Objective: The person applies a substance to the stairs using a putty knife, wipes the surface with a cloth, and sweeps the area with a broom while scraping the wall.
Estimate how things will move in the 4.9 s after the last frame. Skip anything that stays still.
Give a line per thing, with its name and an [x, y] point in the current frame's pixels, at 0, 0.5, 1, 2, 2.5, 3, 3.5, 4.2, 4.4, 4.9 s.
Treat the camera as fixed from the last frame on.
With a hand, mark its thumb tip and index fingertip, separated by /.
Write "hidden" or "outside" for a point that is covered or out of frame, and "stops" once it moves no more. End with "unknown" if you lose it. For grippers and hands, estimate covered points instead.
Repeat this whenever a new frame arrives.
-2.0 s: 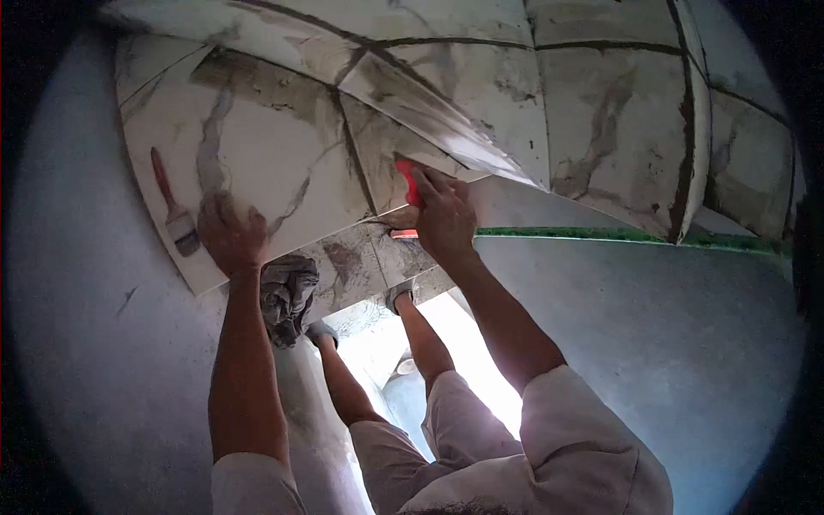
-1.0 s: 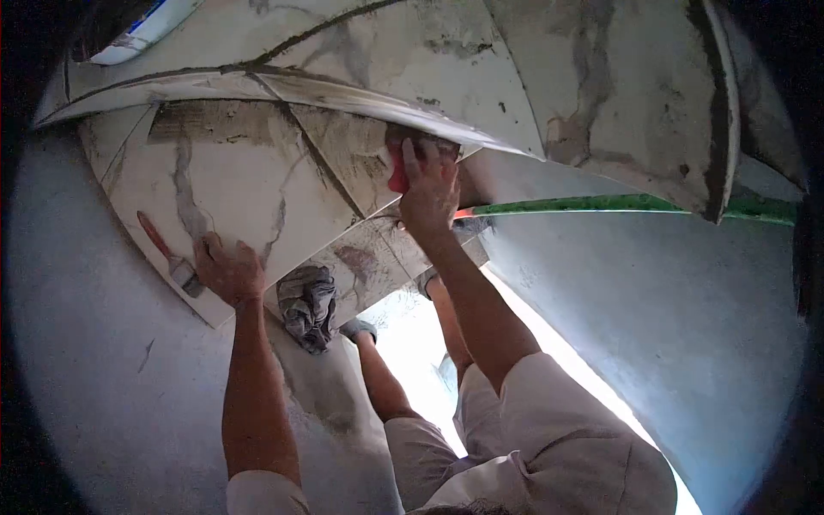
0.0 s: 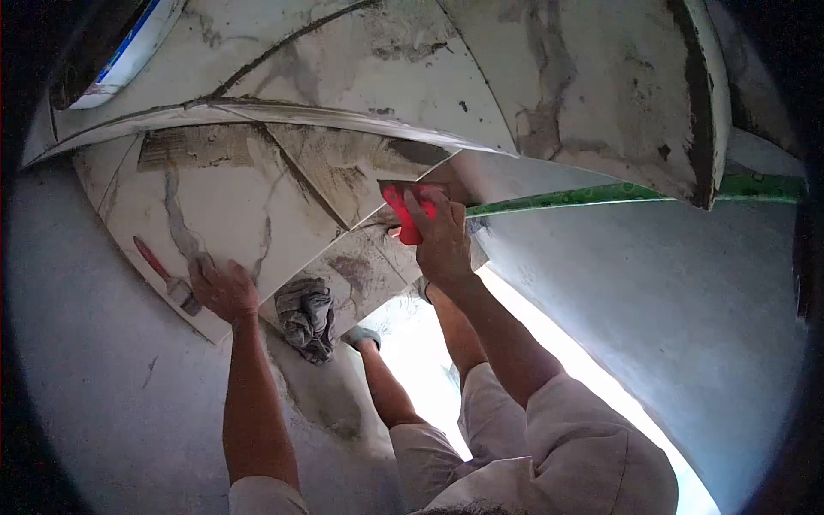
wide red putty knife: [407, 205] [411, 192] [402, 197] [301, 195] [160, 212] [188, 195] [342, 274] [419, 179] [424, 207] [429, 250]
right hand: [421, 226]/[409, 190] [427, 212]/[413, 173] [414, 219]/[404, 178] [323, 215]/[296, 179] [177, 212]/[158, 205] [202, 192]/[185, 193] [364, 280]/[330, 266] [426, 204]/[417, 168] [438, 211]/[420, 190] [448, 255]/[431, 237]

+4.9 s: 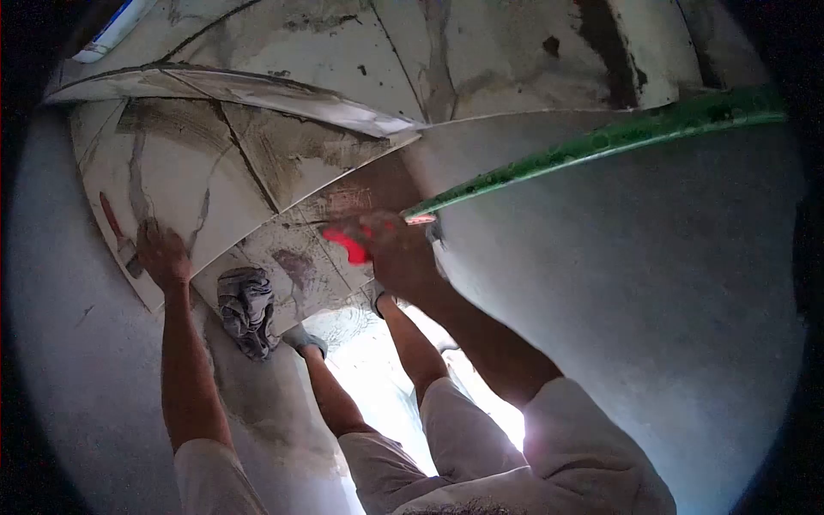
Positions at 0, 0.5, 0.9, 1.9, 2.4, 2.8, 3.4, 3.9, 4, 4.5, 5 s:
wide red putty knife: [352, 239] [360, 289] [387, 293] [391, 356] [405, 344] [405, 341] [309, 292] [73, 190] [79, 167] [94, 165] [75, 156]
crumpled gray cloth: [246, 309] [246, 309] [243, 305] [255, 394] [239, 394] [128, 380] [177, 255] [174, 246] [169, 246] [173, 247] [176, 246]
left hand: [168, 226]/[152, 218] [266, 319]/[245, 314] [262, 308]/[228, 287] [237, 411]/[224, 396] [228, 422]/[209, 399] [138, 411]/[105, 402] [167, 259]/[153, 247] [178, 248]/[153, 240] [172, 247]/[149, 242] [176, 250]/[158, 244] [180, 250]/[160, 242]
right hand: [372, 248]/[354, 225] [382, 304]/[359, 282] [402, 302]/[384, 285] [395, 369]/[392, 358] [410, 356]/[407, 342] [410, 354]/[406, 339] [313, 315]/[305, 282] [89, 190]/[69, 179] [91, 172]/[75, 158] [100, 170]/[90, 154] [83, 164]/[74, 149]

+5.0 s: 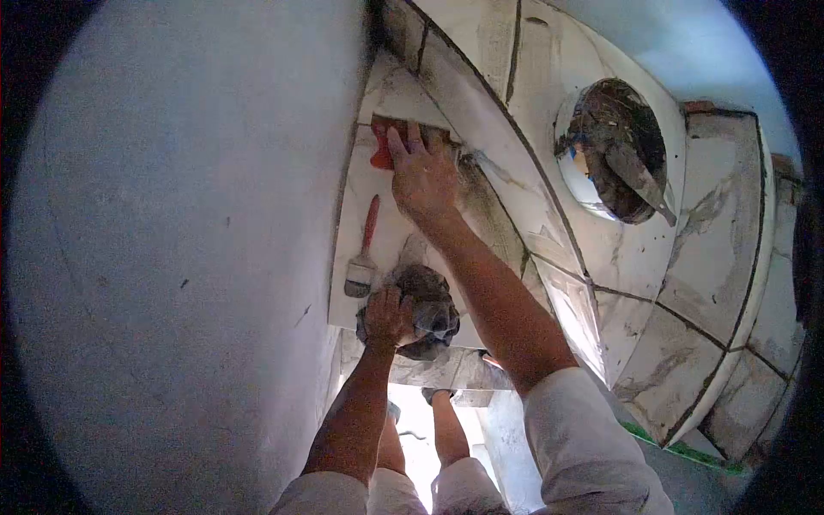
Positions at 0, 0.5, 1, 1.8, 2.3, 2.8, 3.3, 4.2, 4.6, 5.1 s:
wide red putty knife: [397, 140] [395, 132] [408, 158] [413, 153] [382, 163] [372, 172] [374, 136] [366, 166] [373, 149] [394, 140]
right hand: [404, 166]/[400, 131] [391, 156]/[394, 126] [420, 172]/[411, 146] [417, 173]/[414, 141] [388, 174]/[385, 150] [379, 178]/[377, 152] [388, 151]/[369, 139] [372, 177]/[367, 157] [378, 160]/[363, 151] [396, 143]/[390, 133]

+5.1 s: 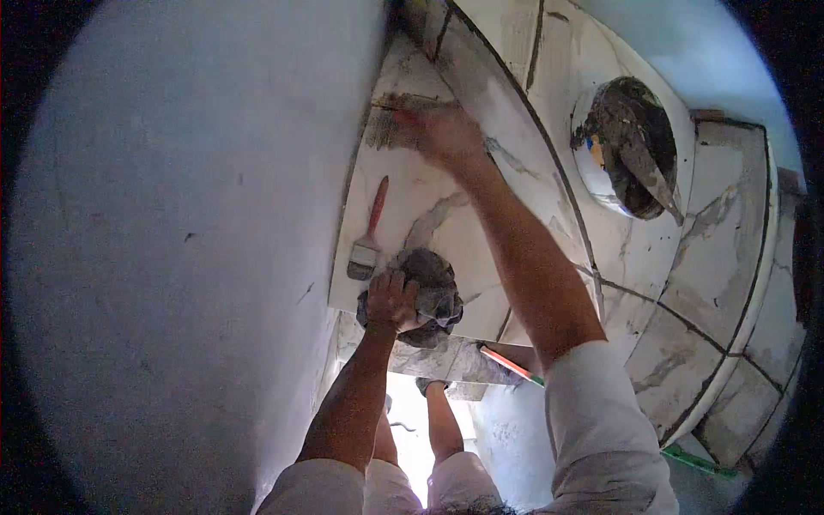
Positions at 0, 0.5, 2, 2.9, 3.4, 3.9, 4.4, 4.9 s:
wide red putty knife: [409, 121] [425, 136] [519, 444] [451, 473] [445, 437] [386, 399] [378, 412] [374, 425]
crumpled gray cloth: [418, 297] [418, 296] [419, 278] [387, 431] [368, 391] stops
small metal scraper: hidden hidden [434, 349] [434, 349] [434, 349] [434, 349] [426, 345] [441, 212]
left hand: [421, 308]/[410, 284] [421, 307]/[409, 285] [421, 290]/[400, 278] [393, 437]/[385, 429] [411, 434]/[414, 422] [377, 413]/[379, 410] [370, 424]/[372, 420] [370, 437]/[372, 433]
right hand: [411, 123]/[406, 114] [437, 143]/[424, 133] [518, 454]/[517, 441] [456, 480]/[453, 472] [450, 444]/[449, 435] [428, 375]/[443, 364] [420, 368]/[428, 358] [578, 413]/[593, 412]

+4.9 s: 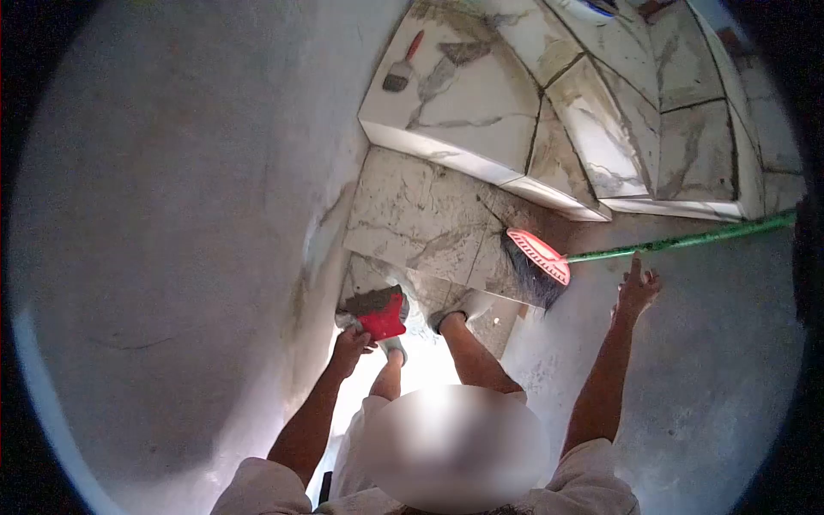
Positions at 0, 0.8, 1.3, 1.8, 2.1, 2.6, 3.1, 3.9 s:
wide red putty knife: [377, 313] [375, 352] [404, 375] [470, 285] [563, 341] [597, 353] [587, 461] [596, 445]
green-handled broom with orange head: [657, 246] [659, 420] [504, 513] [515, 458] [562, 468] [578, 480] outside outside
left hand: [369, 330]/[371, 329] [392, 380]/[401, 371] [421, 408]/[435, 379] [482, 308]/[476, 290] [557, 360]/[550, 358] [598, 372]/[587, 364] [578, 476]/[577, 468] [586, 458]/[578, 456]
right hand: [635, 250]/[650, 265] [615, 370]/[608, 364] [515, 503]/[506, 490] outside outside outside outside outside

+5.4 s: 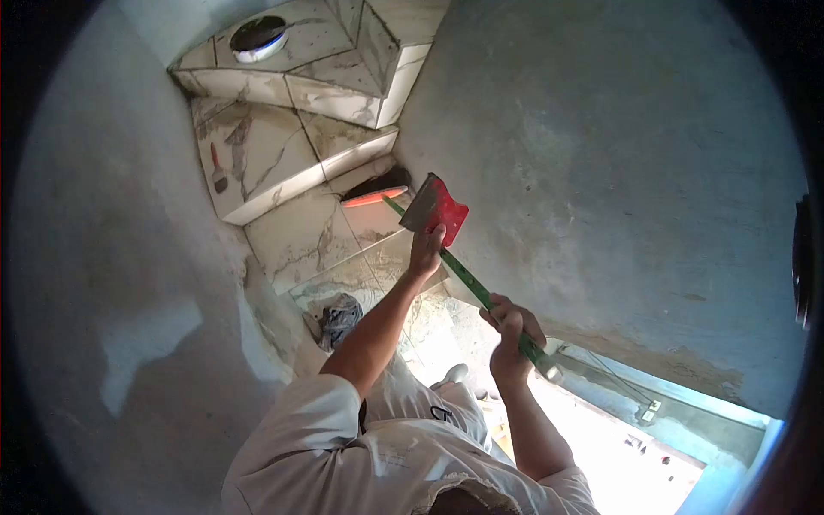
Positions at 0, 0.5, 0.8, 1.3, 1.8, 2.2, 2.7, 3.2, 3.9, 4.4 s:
wide red putty knife: [434, 211] [450, 277] [322, 262] [430, 235] [293, 237] [402, 192] [372, 201] [398, 187] [450, 180] [491, 230]
green-handled broom with orange head: [463, 274] [473, 339] [378, 304] [473, 285] [344, 273] [415, 243] [394, 245] [415, 232] [452, 224] [488, 271]
left hand: [443, 222]/[449, 223] [461, 292]/[463, 288] [337, 266]/[336, 254] [446, 238]/[447, 235] [306, 237]/[306, 230] [411, 207]/[408, 205] [386, 221]/[381, 225] [406, 202]/[407, 203] [456, 194]/[452, 192] [492, 246]/[490, 251]
right hand: [516, 319]/[502, 318] [596, 436]/[586, 415] [514, 331]/[499, 332] [609, 293]/[590, 299] [431, 260]/[425, 277] [526, 263]/[513, 277] [502, 243]/[482, 262] [548, 243]/[525, 263] [583, 278]/[562, 289] [618, 315]/[594, 333]

